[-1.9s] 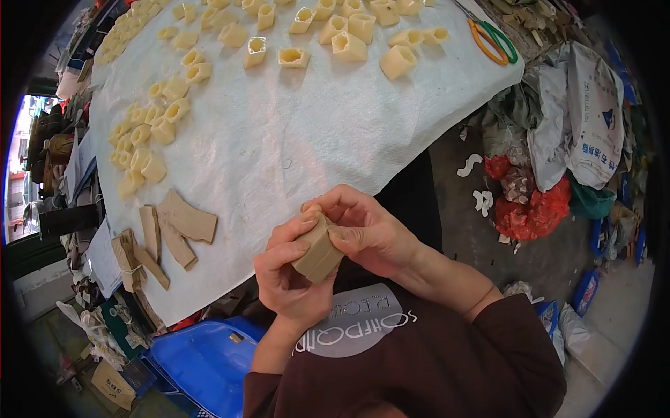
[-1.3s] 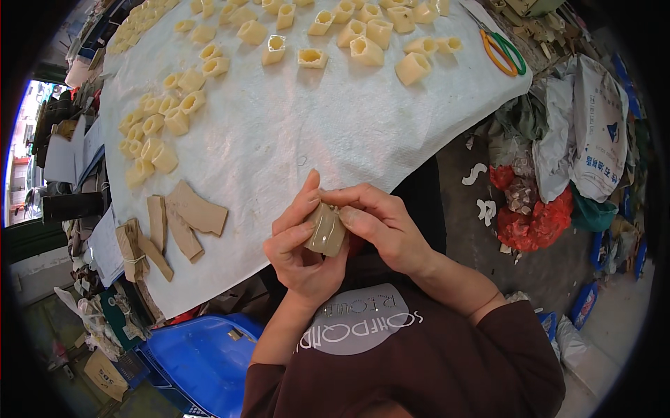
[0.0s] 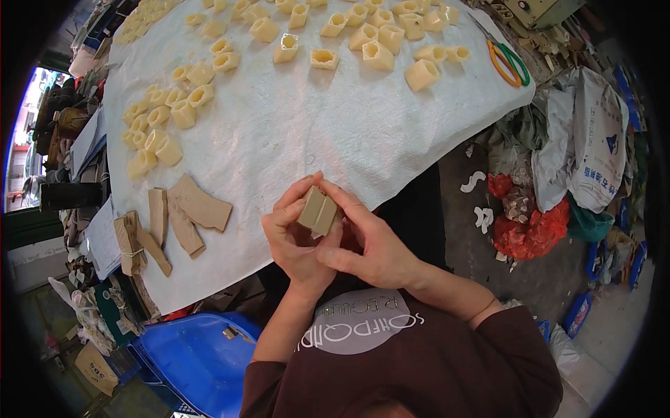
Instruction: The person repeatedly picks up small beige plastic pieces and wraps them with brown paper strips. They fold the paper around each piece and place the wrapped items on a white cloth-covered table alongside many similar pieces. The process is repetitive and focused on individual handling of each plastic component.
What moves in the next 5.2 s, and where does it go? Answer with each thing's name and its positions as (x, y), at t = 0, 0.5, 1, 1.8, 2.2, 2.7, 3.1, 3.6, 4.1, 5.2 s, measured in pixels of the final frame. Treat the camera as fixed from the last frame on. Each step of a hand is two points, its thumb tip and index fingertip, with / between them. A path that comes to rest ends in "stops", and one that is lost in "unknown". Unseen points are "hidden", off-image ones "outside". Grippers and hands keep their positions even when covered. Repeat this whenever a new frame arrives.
paper-wrapped plastic piece: (318, 212) (330, 224) (335, 227) (346, 226) (334, 222) (338, 230) (332, 232) (336, 233) (333, 227) (331, 226)
left hand: (344, 212)/(301, 203) (347, 245)/(314, 200) (333, 258)/(321, 193) (346, 248)/(348, 194) (328, 236)/(333, 189) (329, 238)/(342, 208) (325, 233)/(335, 202) (320, 218)/(333, 199) (293, 211)/(330, 180) (292, 204)/(329, 182)
right hand: (327, 249)/(321, 191) (352, 234)/(330, 196) (375, 221)/(338, 196) (347, 230)/(325, 215) (355, 234)/(319, 211) (348, 226)/(330, 216) (342, 229)/(321, 213) (339, 258)/(322, 216) (332, 247)/(333, 206) (333, 241)/(328, 216)

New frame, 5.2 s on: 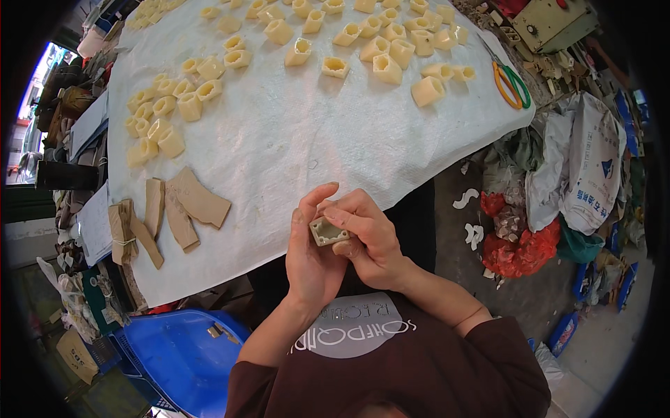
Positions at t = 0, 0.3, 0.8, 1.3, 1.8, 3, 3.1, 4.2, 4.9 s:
paper-wrapped plastic piece: (329, 231) (323, 219) (335, 204) (338, 213) (329, 218) (358, 253) (358, 255) (350, 228) (346, 232)
left hand: (292, 207)/(330, 188) (280, 203)/(321, 179) (338, 223)/(320, 174) (326, 217)/(337, 182) (313, 222)/(327, 194) (341, 257)/(360, 223) (340, 256)/(359, 224) (341, 234)/(349, 203) (320, 207)/(347, 199)
right hand: (330, 247)/(328, 221) (327, 247)/(325, 214) (344, 224)/(340, 180) (349, 220)/(346, 197) (343, 221)/(334, 204) (350, 224)/(348, 240) (350, 227)/(349, 242) (359, 217)/(326, 213) (356, 224)/(324, 205)

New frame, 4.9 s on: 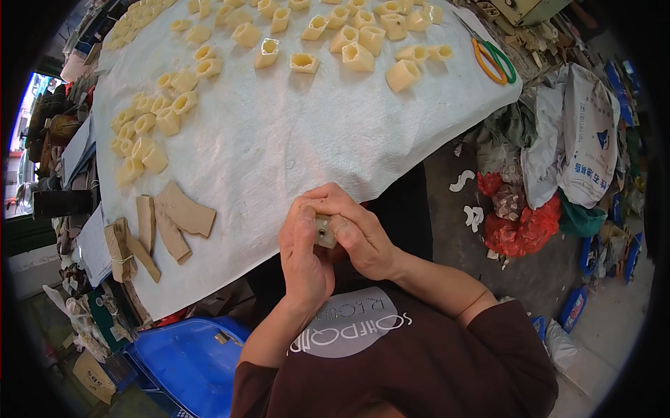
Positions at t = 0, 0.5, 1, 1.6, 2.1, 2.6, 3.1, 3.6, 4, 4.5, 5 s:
paper-wrapped plastic piece: (325, 231) (268, 224) (222, 337) stops
stack of brown paper strips: (187, 211) (187, 211) (187, 211) (187, 211) (193, 221) (247, 212) (284, 202) (270, 216) (285, 198) (297, 198) (299, 195)
left hand: (297, 208)/(326, 197) (234, 226)/(267, 210) (220, 328)/(212, 329) (184, 277)/(167, 266) (203, 230)/(195, 214) (224, 218)/(224, 197) (297, 249)/(301, 235) (269, 221)/(264, 189) (285, 221)/(268, 182) (293, 225)/(279, 180) (292, 225)/(285, 178)
right hand: (335, 222)/(302, 206) (341, 180)/(318, 161) (296, 197)/(282, 177) (308, 289)/(288, 278) (305, 219)/(291, 205) (288, 212)/(267, 200) (323, 192)/(302, 183) (295, 237)/(289, 223) (293, 216)/(295, 207) (303, 212)/(308, 211) (306, 206)/(311, 207)

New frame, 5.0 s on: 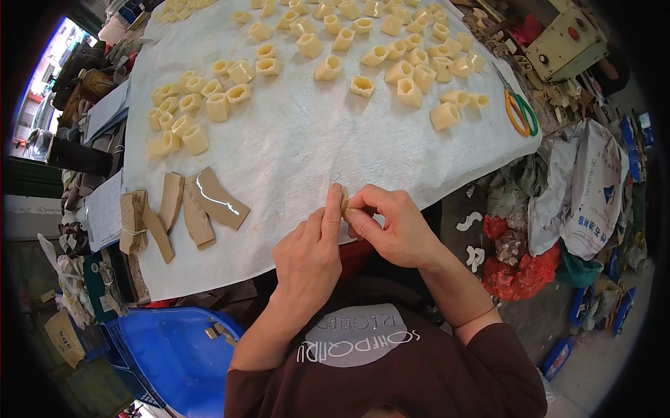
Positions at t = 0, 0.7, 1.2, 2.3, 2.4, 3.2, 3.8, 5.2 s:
stack of brown paper strips: (344, 205) (342, 209) (328, 227) (271, 201) (271, 201) (275, 202) (327, 194) (335, 192)
clear plastic film: hidden hidden (333, 213) (343, 197) (343, 198) (348, 198) hidden hidden
left hand: (328, 232)/(334, 187) (336, 221)/(344, 198) (309, 202)/(324, 203) (252, 211)/(229, 191) (252, 211)/(228, 192) (258, 212)/(235, 192) (324, 207)/(294, 179) (193, 138)/(182, 116)
right hand: (350, 215)/(353, 217) (351, 220)/(348, 220) (351, 245)/(350, 240) (341, 186)/(342, 181) (341, 186)/(343, 183) (361, 254)/(350, 243) (356, 220)/(350, 198) (221, 142)/(200, 97)

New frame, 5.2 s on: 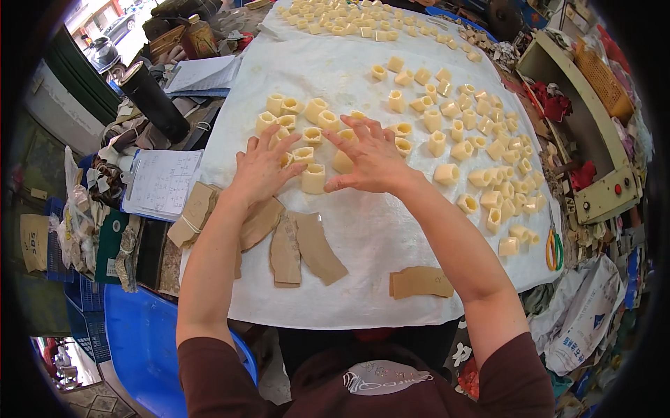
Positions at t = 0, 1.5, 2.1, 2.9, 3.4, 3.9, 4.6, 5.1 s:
beige hollow plastic piece: hidden hidden (370, 210) (356, 221) (353, 234) (347, 238) (348, 248) (356, 248)
left hand: (301, 169)/(296, 139) (382, 224)/(388, 201) (384, 206)/(376, 155) (348, 227)/(360, 212) (360, 244)/(358, 213) (349, 249)/(351, 228) (355, 256)/(353, 229) (352, 265)/(353, 232)
right hand: (332, 190)/(327, 134) (437, 253)/(439, 227) (430, 260)/(429, 222) (454, 252)/(452, 231) (474, 256)/(457, 236) (463, 246)/(471, 222) (466, 246)/(474, 225) (468, 250)/(482, 223)

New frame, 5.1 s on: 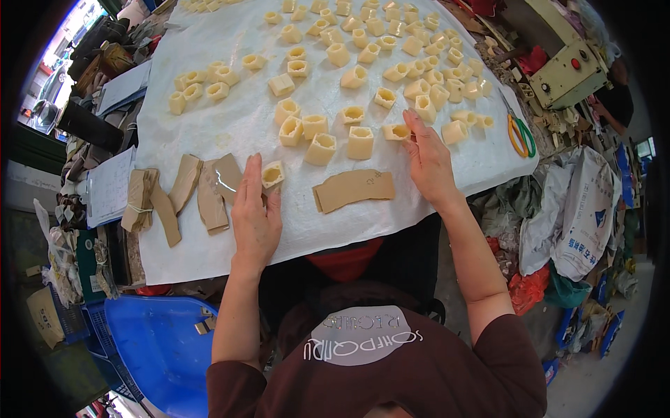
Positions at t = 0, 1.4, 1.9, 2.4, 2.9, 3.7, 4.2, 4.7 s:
single brown paper strip: hidden (338, 195) (345, 194) (448, 183) (369, 245) (367, 265) (368, 255) (370, 255)
beige hollow plastic piece: (272, 175) (272, 175) (272, 175) (273, 176) (321, 235) (335, 262) (336, 262) (344, 260)
left hand: (275, 193)/(261, 158) (324, 231)/(320, 191) (328, 230)/(331, 210) (271, 192)/(272, 164) (311, 234)/(319, 210) (328, 264)/(341, 246) (332, 268)/(340, 246) (340, 261)/(349, 244)
right hand: (405, 147)/(408, 113) (351, 208)/(350, 200) (361, 196)/(363, 189) (451, 180)/(457, 172) (369, 248)/(371, 233) (359, 266)/(365, 255) (359, 259)/(366, 246) (364, 262)/(362, 245)

